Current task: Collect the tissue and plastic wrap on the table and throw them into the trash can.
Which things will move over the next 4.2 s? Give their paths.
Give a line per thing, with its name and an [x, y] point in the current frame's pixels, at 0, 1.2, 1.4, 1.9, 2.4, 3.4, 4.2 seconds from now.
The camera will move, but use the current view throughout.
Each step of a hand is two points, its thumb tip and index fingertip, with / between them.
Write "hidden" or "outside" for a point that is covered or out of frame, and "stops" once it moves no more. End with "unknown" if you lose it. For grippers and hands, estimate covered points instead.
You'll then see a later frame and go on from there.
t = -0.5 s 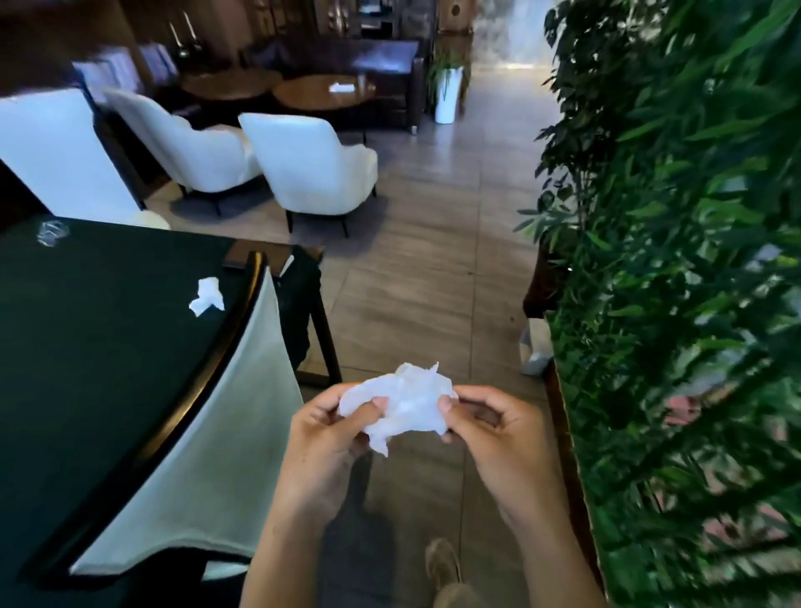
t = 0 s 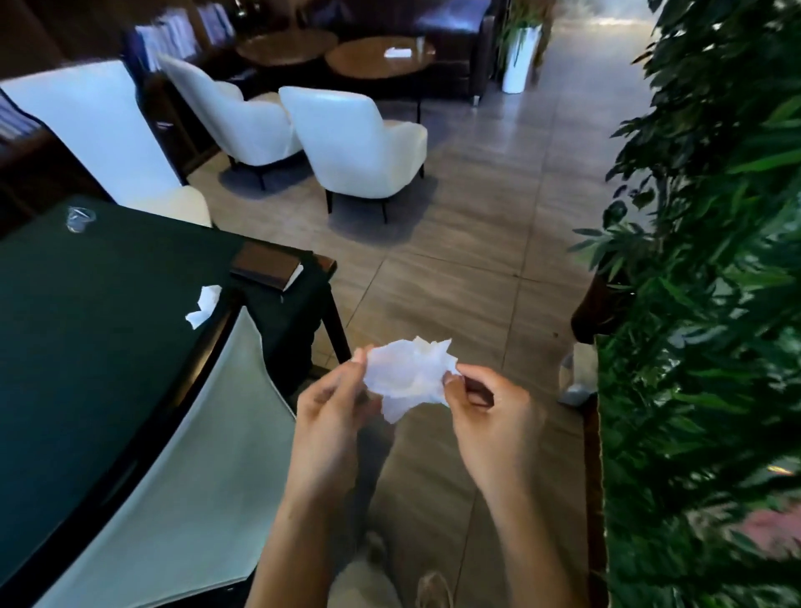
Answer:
crumpled white tissue: [409, 374] [150, 250] [120, 275] [114, 272] [112, 238] [137, 273] [78, 265]
small crumpled white tissue: [204, 306] [204, 306] [204, 306] [172, 281] [120, 229] [135, 265] [71, 258]
clear crumpled plastic wrap: [80, 218] [80, 218] [80, 218] [80, 218] [80, 218] [71, 216] [71, 242]
left hand: [362, 356]/[391, 354] [150, 256]/[142, 247] [119, 279]/[111, 273] [114, 273]/[111, 271] [117, 228]/[126, 235] [137, 270]/[137, 274] [67, 270]/[79, 258]
right hand: [453, 379]/[452, 367] [224, 254]/[220, 253] [214, 283]/[219, 281] [178, 275]/[171, 272] [116, 229]/[111, 229] [83, 222]/[82, 220] [72, 254]/[54, 256]

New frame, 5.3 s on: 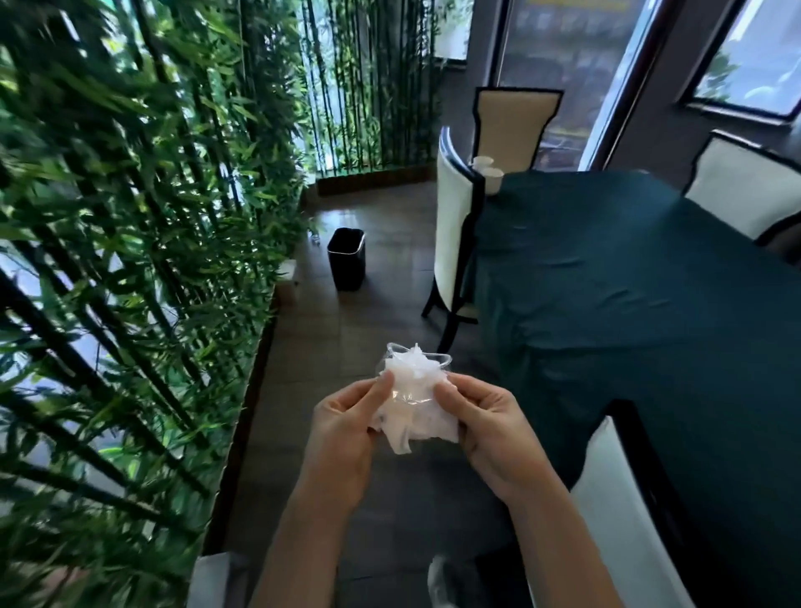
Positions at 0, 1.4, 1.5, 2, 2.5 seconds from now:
crumpled white tissue: [411, 409] [341, 146] [337, 142] [345, 169] [347, 221]
small crumpled white tissue: [419, 396] [345, 151] [341, 147] [347, 171] [348, 221]
clear crumpled plastic wrap: [417, 374] [341, 132] [337, 128] [344, 160] [344, 214]
left hand: [391, 376]/[408, 384] [330, 131]/[338, 142] [327, 129]/[334, 137] [338, 164]/[342, 166] [341, 218]/[335, 227]
right hand: [438, 387]/[418, 379] [352, 138]/[344, 143] [349, 137]/[341, 139] [351, 166]/[349, 167] [352, 222]/[353, 220]

